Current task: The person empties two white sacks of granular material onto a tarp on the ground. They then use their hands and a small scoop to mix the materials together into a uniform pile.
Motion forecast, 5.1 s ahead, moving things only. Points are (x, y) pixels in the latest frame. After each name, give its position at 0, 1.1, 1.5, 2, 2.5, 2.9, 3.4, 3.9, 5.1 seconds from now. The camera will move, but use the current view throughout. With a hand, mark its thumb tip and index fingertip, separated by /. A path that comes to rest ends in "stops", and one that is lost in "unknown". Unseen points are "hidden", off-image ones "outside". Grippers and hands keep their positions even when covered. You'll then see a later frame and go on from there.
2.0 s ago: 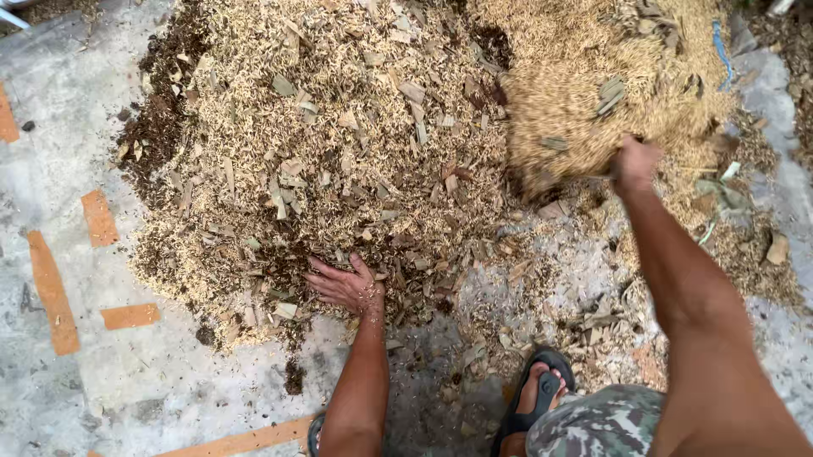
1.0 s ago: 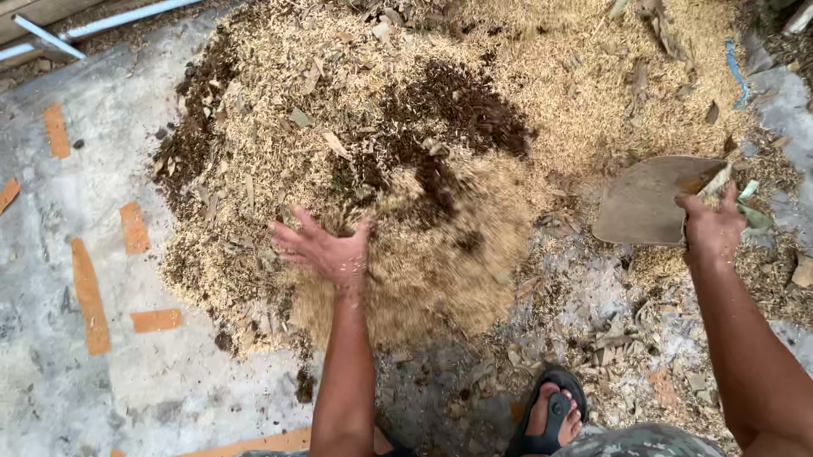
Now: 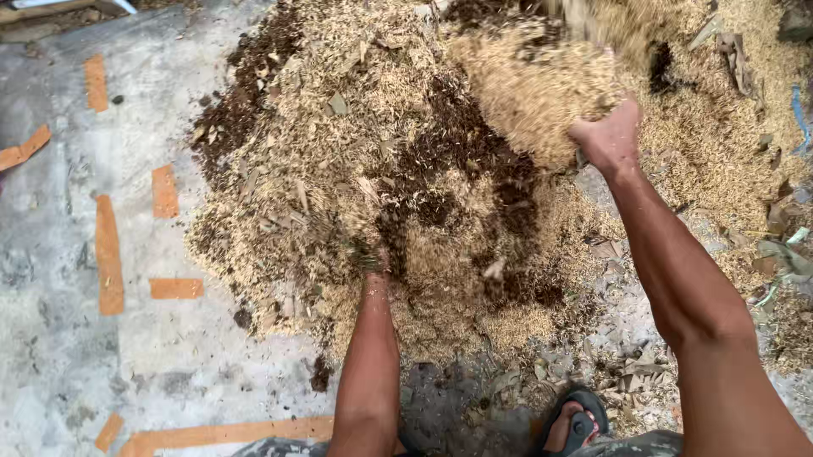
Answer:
cut plastic scoop: hidden (377, 155) (650, 120) (576, 94) (501, 67) (361, 134) (606, 177) hidden (623, 125)
pile of rice husks and soil: (400, 190) (374, 206) (379, 200) (395, 184) (391, 190) (379, 239) (390, 231) (406, 232) (409, 235)
blue plastic strip: hidden hidden hidden hidden (493, 31) (446, 83) (382, 156) (317, 114) (235, 214)
left hand: (403, 210)/(350, 199) (390, 180)/(333, 162) (340, 184)/(274, 196) (372, 185)/(303, 189) (359, 176)/(356, 188) (360, 172)/(356, 171) (316, 260)/(263, 281) (367, 224)/(373, 230) (253, 267)/(239, 281)
right hand: (576, 122)/(587, 106) (414, 180)/(381, 121) (653, 113)/(697, 57) (504, 133)/(503, 139) (503, 107)/(505, 63) (388, 171)/(352, 82) (611, 167)/(625, 139) (487, 178)/(491, 136) (625, 107)/(651, 82)

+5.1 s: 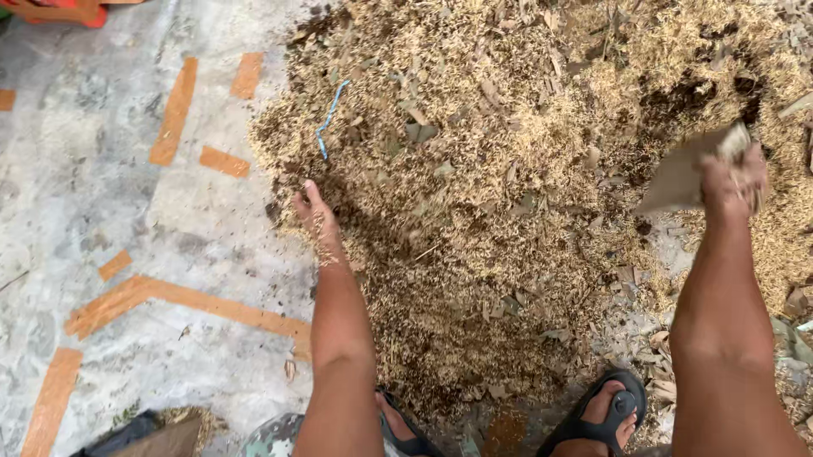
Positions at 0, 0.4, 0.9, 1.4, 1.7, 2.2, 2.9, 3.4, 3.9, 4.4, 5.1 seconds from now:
cut plastic scoop: (692, 171) (588, 148) (569, 121) (542, 85) (522, 56) (646, 172) (586, 118) (537, 73) (511, 112) (519, 129) (566, 129)
pile of rice husks and soil: (457, 197) (448, 164) (447, 181) (473, 194) (478, 213) (481, 229) (483, 223) (476, 226) (466, 233) (473, 244) (473, 244)
left hand: (315, 165)/(293, 176) (369, 141)/(339, 156) (424, 162)/(417, 170) (454, 109)/(439, 116) (462, 102)/(446, 109) (374, 164)/(332, 172) (460, 157)/(451, 159) (480, 140)/(476, 140) (383, 171)/(372, 169) (424, 164)/(424, 153) (469, 141)/(462, 123)
right hand: (702, 155)/(735, 141) (573, 131)/(581, 124) (535, 147)/(541, 135) (565, 115)/(588, 75) (549, 111)/(559, 47) (645, 175)/(670, 116) (625, 145)/(624, 139) (576, 85)/(610, 51) (532, 138)/(521, 92) (537, 161)/(537, 93) (562, 160)/(623, 91)

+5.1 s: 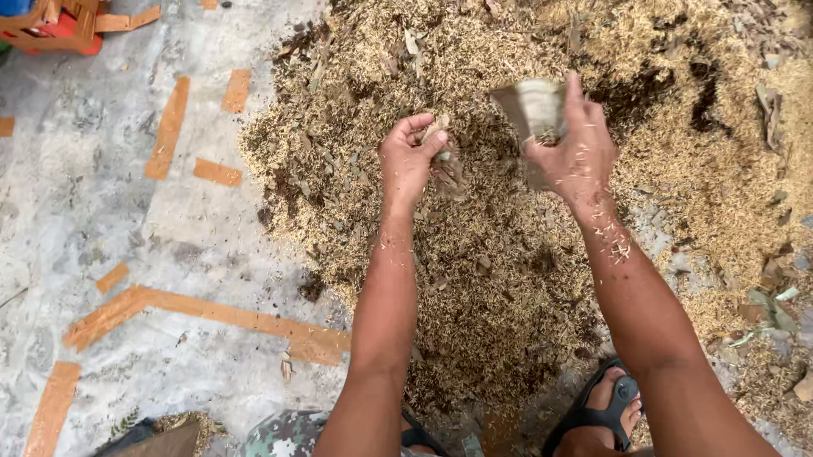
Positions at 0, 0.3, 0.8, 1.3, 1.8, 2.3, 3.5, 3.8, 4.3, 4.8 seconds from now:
cut plastic scoop: (533, 117) (499, 145) (518, 131) (531, 117) (653, 178) hidden (490, 95) (509, 105) (652, 236) (614, 168)
pile of rice husks and soil: (451, 203) (451, 203) (451, 203) (451, 203) (458, 188) (433, 159) (451, 196) (449, 199) (445, 192) (444, 194)
left hand: (444, 134)/(437, 118) (429, 144)/(425, 138) (378, 194)/(386, 194) (329, 242)/(321, 236) (349, 184)/(313, 203) (398, 156)/(374, 174) (403, 114)/(395, 133) (414, 123)/(399, 144) (357, 229)/(322, 242) (411, 220)/(389, 221)
right hand: (533, 147)/(582, 78) (516, 156)/(556, 112) (533, 136)/(572, 90) (558, 116)/(580, 79) (663, 170)/(701, 154) (506, 175)/(516, 150) (514, 145)/(524, 50) (518, 143)/(548, 44) (649, 207)/(662, 202) (584, 260)/(562, 230)

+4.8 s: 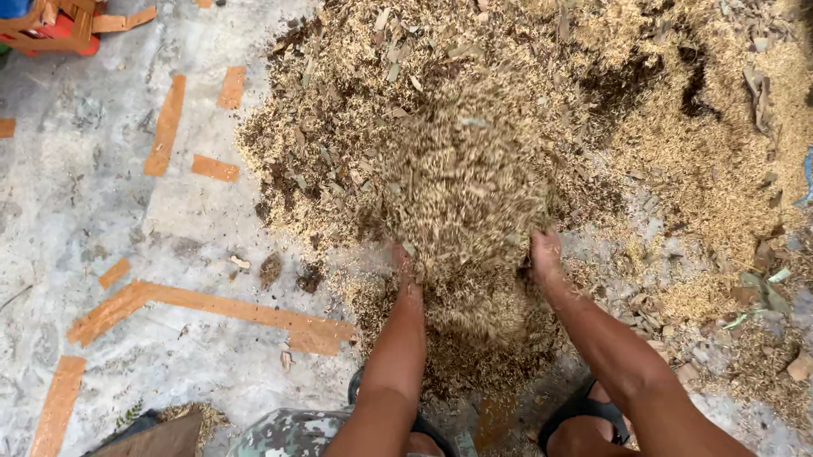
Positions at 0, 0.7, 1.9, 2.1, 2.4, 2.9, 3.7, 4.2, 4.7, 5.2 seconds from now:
cut plastic scoop: (602, 156) (500, 3) (562, 127) (575, 152) stops
pile of rice husks and soil: (438, 184) (423, 170) (425, 186) (421, 190) (419, 194) (418, 187) (419, 171) (420, 162) stops
left hand: (406, 210)/(384, 212) (461, 125)/(458, 130) (341, 145)/(323, 149) (326, 194)/(298, 203) (359, 241)/(323, 242) (340, 182)/(310, 182) (417, 233)/(371, 247) (411, 165)/(409, 169) (450, 80)/(404, 59) (419, 109)/(410, 88)
right hand: (578, 247)/(555, 218) (500, 55)/(550, 5) (580, 119)/(605, 109) (526, 240)/(534, 211) (481, 405)/(444, 389) (448, 224)/(436, 169) (472, 243)/(518, 198) (483, 152)/(499, 159) (457, 21)/outside (454, 46)/(470, 24)

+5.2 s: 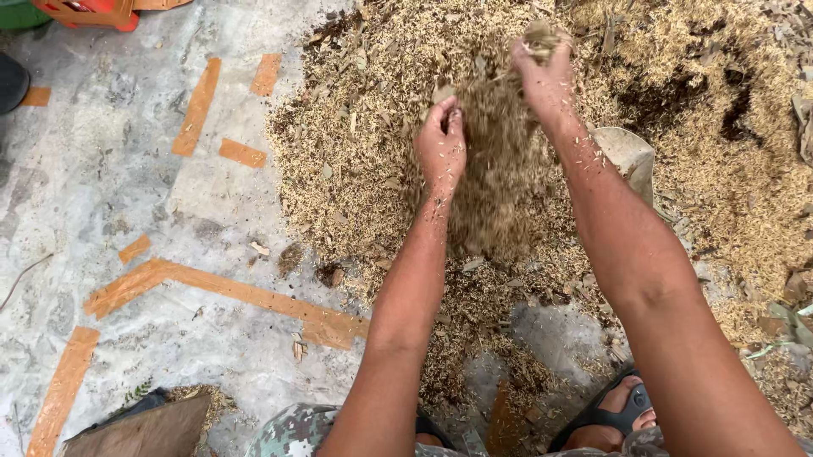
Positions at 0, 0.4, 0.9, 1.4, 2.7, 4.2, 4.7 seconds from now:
cut plastic scoop: (626, 159) (626, 159) (626, 159) (626, 159) (642, 159) (642, 194) (644, 200)
pile of rice husks and soil: (451, 159) (452, 154) (451, 165) (439, 137) (475, 132) (482, 124) (497, 116)
blue plastic strip: hidden hidden hidden hidden outside (703, 138) hidden
left hand: (459, 111)/(453, 90) (429, 148)/(425, 139) (325, 202)/(315, 201) (401, 175)/(386, 192) (497, 126)/(479, 112) (579, 228)/(583, 227) (583, 231)/(585, 229)
right hand: (503, 51)/(520, 31) (517, 173)/(489, 149) (493, 349)/(458, 352) (462, 205)/(436, 190) (607, 209)/(617, 178) (808, 150)/outside (735, 161)/(716, 149)

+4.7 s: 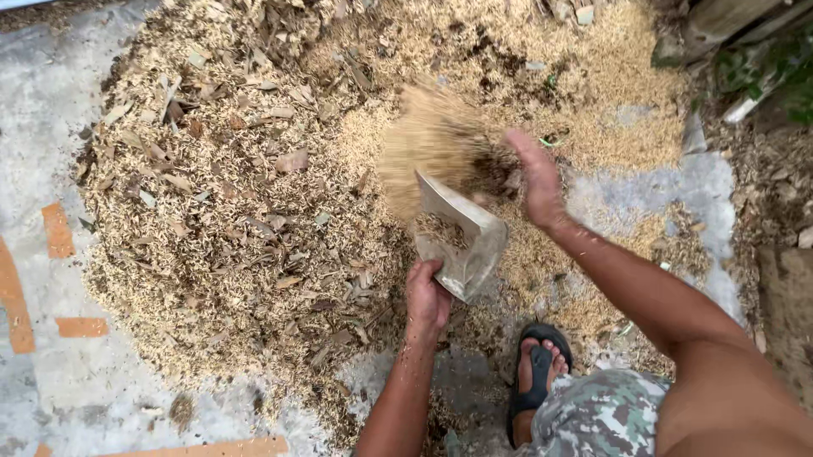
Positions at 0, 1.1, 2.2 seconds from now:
cut plastic scoop: (457, 237) (413, 248) (349, 268)
pile of rice husks and soil: (280, 203) (273, 219) (245, 233)
left hand: (434, 261)/(437, 256) (397, 272)/(402, 265) (346, 300)/(347, 303)
right hand: (535, 151)/(521, 132) (411, 130)/(411, 103) (304, 127)/(302, 80)

